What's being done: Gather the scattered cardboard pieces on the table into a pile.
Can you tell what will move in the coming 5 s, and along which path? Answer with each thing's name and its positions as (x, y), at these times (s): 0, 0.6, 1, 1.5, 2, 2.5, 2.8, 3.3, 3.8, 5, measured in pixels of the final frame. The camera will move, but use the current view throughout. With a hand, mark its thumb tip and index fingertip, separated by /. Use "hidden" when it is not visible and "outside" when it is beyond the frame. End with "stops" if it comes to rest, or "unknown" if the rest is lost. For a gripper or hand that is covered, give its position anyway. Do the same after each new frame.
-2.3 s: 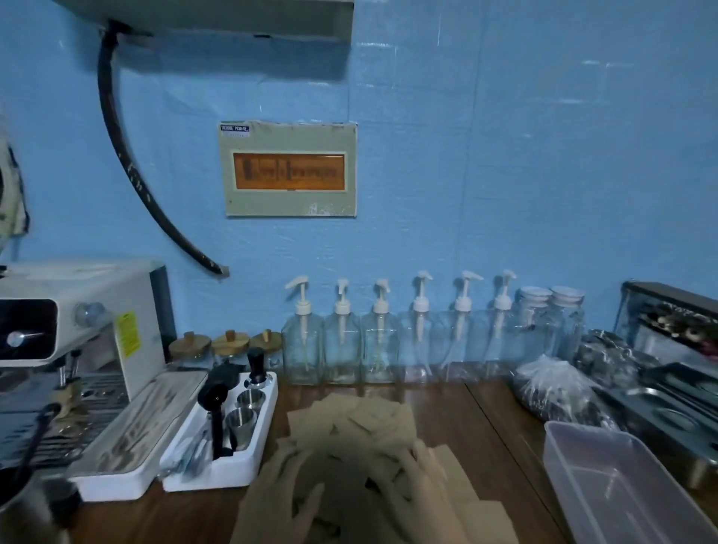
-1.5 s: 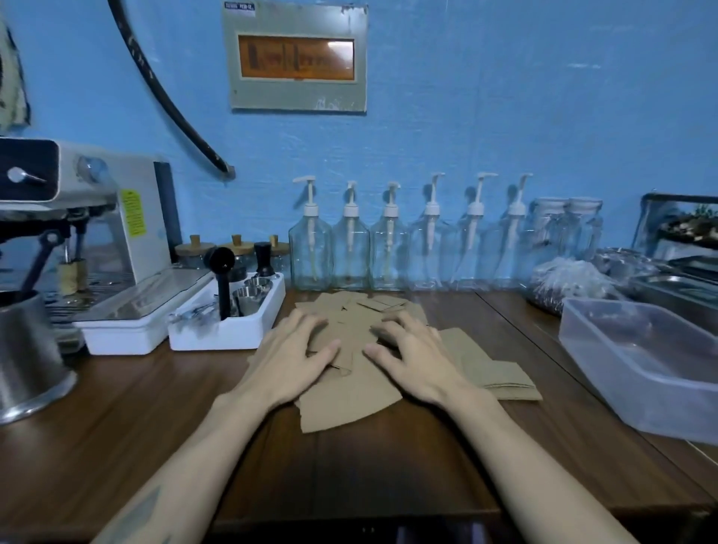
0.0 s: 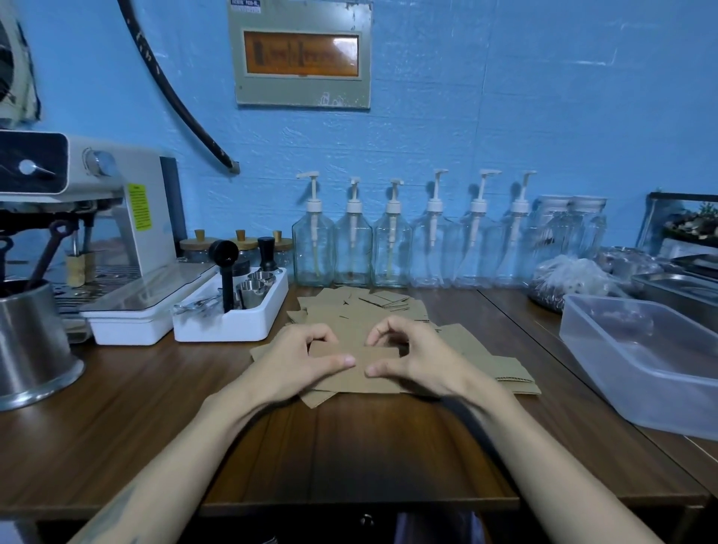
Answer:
stack of brown cardboard pieces: (355, 368) (376, 316) (378, 318) (395, 313) (382, 319) (379, 321) (384, 326) (367, 318) (380, 311) (381, 308)
brown cardboard piece: hidden (398, 370) (398, 378) (369, 327) (342, 305) (347, 299) (362, 310) (365, 318) hidden hidden
brown cardboard piece: hidden hidden hidden (371, 359) (371, 359) (371, 359) (371, 359) (371, 359) (364, 367) (340, 303)
left hand: (357, 358)/(338, 359) (363, 326)/(346, 315) (383, 386)/(373, 354) (345, 315)/(333, 295) (343, 276)/(345, 249) (348, 301)/(349, 281) (359, 318)/(360, 275) (357, 316)/(362, 290) (360, 371)/(352, 337) (325, 292)/(305, 266)
right hand: (363, 374)/(369, 345) (397, 326)/(401, 304) (400, 326)/(402, 303) (405, 321)/(405, 299) (403, 325)/(395, 295) (404, 326)/(395, 294) (406, 330)/(391, 297) (386, 318)/(382, 290) (402, 316)/(397, 288) (402, 317)/(398, 283)

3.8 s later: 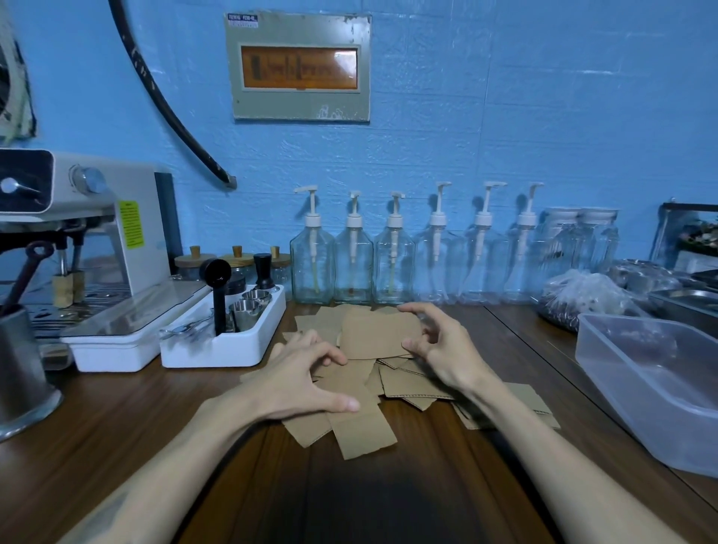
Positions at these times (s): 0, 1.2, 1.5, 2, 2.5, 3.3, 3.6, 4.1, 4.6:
stack of brown cardboard pieces: (380, 334) (381, 330) (380, 340) (378, 343) (367, 344) (384, 329) (385, 329) (395, 333) (391, 334)
brown cardboard piece: (358, 417) (330, 340) (325, 312) (350, 318) (363, 343) hidden hidden hidden hidden
brown cardboard piece: hidden hidden (341, 371) (341, 371) (341, 371) (332, 362) (332, 358) (333, 324) (336, 330)
left hand: (358, 404)/(350, 363) (320, 316)/(299, 287) (324, 287)/(321, 275) (346, 342)/(348, 287) (358, 350)/(352, 318) (339, 374)/(332, 342) (332, 370)/(321, 339) (326, 318)/(304, 295) (353, 349)/(333, 281)
right hand: (404, 340)/(399, 309) (405, 340)/(400, 303) (399, 346)/(392, 313) (400, 348)/(391, 314) (389, 345)/(376, 305) (405, 334)/(401, 306) (405, 333)/(403, 304) (402, 338)/(398, 307) (404, 342)/(395, 307)

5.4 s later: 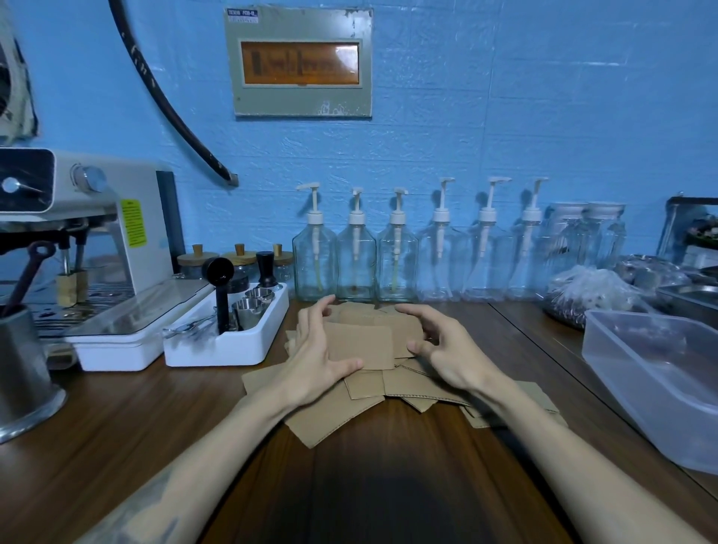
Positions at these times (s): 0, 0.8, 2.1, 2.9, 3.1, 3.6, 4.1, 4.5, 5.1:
stack of brown cardboard pieces: (399, 334) (371, 345) (423, 316) (413, 329) (407, 331) (404, 335) (380, 340) (374, 338) (402, 321)
brown cardboard piece: hidden hidden (384, 344) (347, 319) (345, 314) (366, 341) (379, 340) (374, 338) hidden
left hand: (366, 360)/(335, 295) (354, 349)/(363, 317) (380, 349)/(371, 315) (329, 344)/(333, 295) (321, 320)/(316, 273) (358, 341)/(371, 318) (368, 339)/(370, 297) (360, 336)/(363, 299) (347, 356)/(334, 335)
right hand: (412, 343)/(396, 308) (391, 347)/(380, 313) (445, 324)/(442, 293) (421, 335)/(417, 305) (416, 337)/(411, 304) (414, 336)/(403, 304) (395, 335)/(386, 305) (395, 341)/(385, 312) (422, 327)/(417, 299)

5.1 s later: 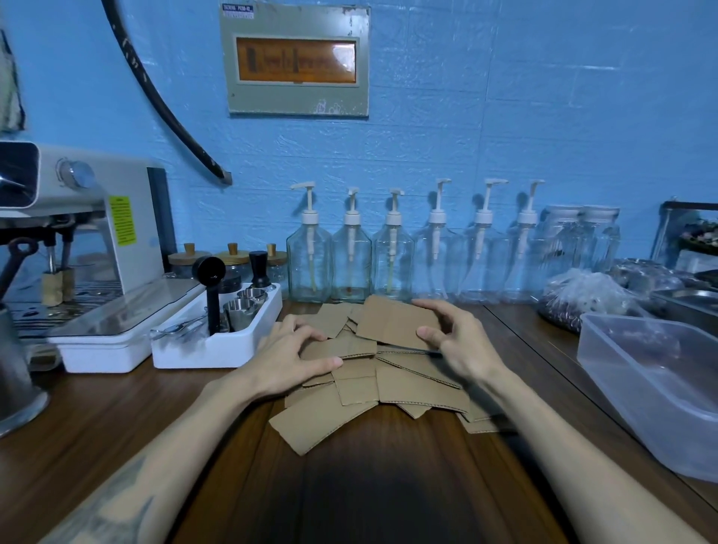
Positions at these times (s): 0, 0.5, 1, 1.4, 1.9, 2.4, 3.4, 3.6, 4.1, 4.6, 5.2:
stack of brown cardboard pieces: (397, 323) (399, 324) (381, 335) (393, 338) (368, 344) (366, 341) (391, 332) (392, 331) (385, 333) (382, 339) (368, 345)
brown cardboard piece: (339, 349) (331, 336) (333, 307) (351, 336) (367, 344) (366, 341) hidden hidden hidden hidden hidden
brown cardboard piece: (357, 382) (357, 382) (357, 382) (357, 382) (357, 382) (357, 382) (345, 377) (347, 378) (321, 327) (344, 313) (363, 350)
left hand: (340, 359)/(328, 337) (318, 354)/(321, 313) (331, 288)/(325, 265) (356, 342)/(338, 286) (360, 341)/(360, 308) (360, 345)/(358, 309) (349, 385)/(341, 347) (347, 383)/(330, 354) (313, 305)/(308, 285) (327, 318)/(329, 293) (364, 347)/(348, 296)
right hand: (417, 329)/(412, 301) (414, 329)/(409, 302) (404, 339)/(393, 311) (407, 346)/(388, 312) (382, 346)/(372, 309) (382, 341)/(372, 313) (410, 333)/(403, 308) (410, 333)/(404, 307) (399, 336)/(394, 309) (404, 336)/(390, 311) (402, 339)/(373, 316)

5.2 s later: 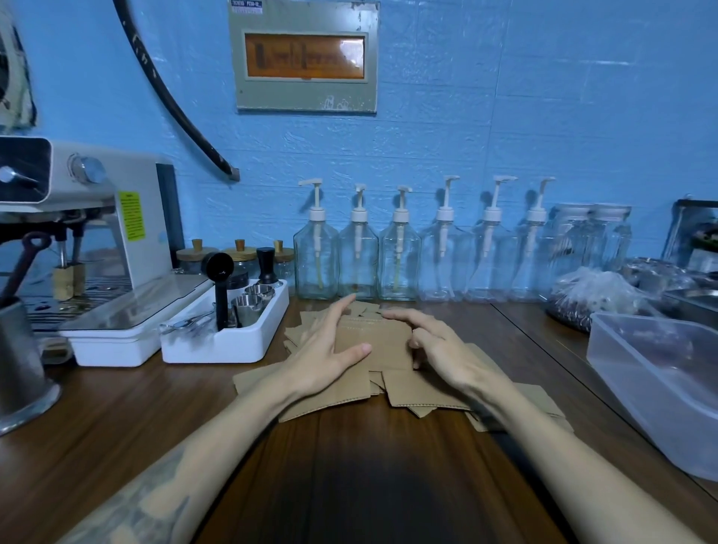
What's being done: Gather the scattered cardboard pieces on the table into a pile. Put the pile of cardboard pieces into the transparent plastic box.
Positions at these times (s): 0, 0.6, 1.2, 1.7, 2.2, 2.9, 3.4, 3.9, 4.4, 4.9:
stack of brown cardboard pieces: (376, 342) (367, 344) (415, 323) (596, 316) outside (630, 351) (614, 365) (606, 353) (607, 353) (612, 366)
transparent plastic box: (659, 388) (659, 388) (659, 388) (659, 388) (717, 411) (648, 415) (656, 422) (661, 422) (666, 417) (666, 417)
left hand: (372, 343)/(356, 292) (366, 347)/(358, 321) (387, 340)/(368, 297) (536, 351)/(519, 316) (684, 364)/(660, 358) (583, 358)/(568, 327) (595, 373)/(585, 328) (592, 368)/(590, 331) (583, 331)/(565, 327) (536, 343)/(521, 324)
right hand: (411, 336)/(381, 313) (373, 340)/(372, 317) (426, 320)/(424, 306) (616, 312)/(611, 298) outside (654, 353)/(647, 345) (631, 369)/(619, 345) (624, 345)/(616, 324) (627, 343)/(625, 326) (612, 344)/(607, 317)

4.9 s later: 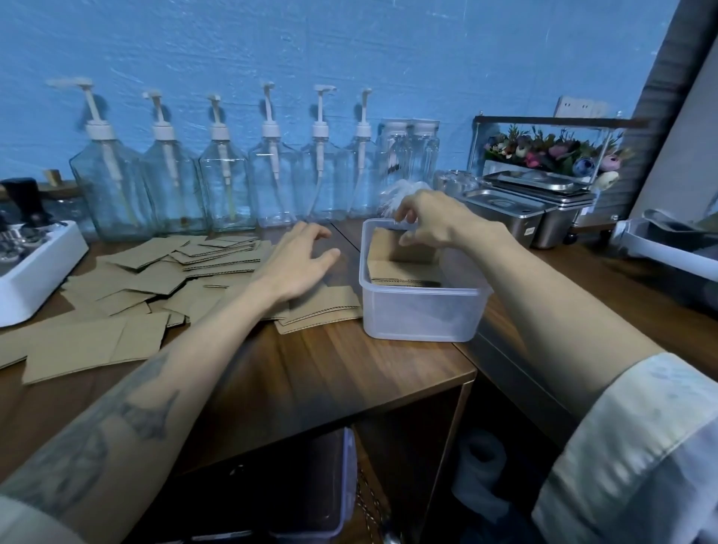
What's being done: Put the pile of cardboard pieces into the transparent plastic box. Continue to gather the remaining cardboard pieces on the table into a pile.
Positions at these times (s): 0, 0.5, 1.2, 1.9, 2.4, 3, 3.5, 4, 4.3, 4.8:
brown cardboard piece: (95, 345) (95, 345) (95, 345) (95, 345) (95, 345) (95, 345) (95, 345) (108, 341) (107, 321) (102, 248)
left hand: (337, 248)/(330, 233) (358, 242)/(357, 239) (368, 247)/(369, 230) (368, 234)/(366, 227) (339, 242)/(329, 226) (149, 267)/(143, 248) (121, 313)/(125, 294) (130, 343)/(107, 312) (117, 314)/(93, 284) (104, 268)/(110, 263)
right hand: (400, 240)/(399, 218) (404, 290)/(401, 269) (413, 242)/(404, 234) (418, 236)/(410, 222) (395, 230)/(396, 213) (189, 259)/(195, 237) (164, 290)/(167, 272) (125, 305)/(127, 297) (130, 296)/(118, 288) (155, 270)/(153, 257)

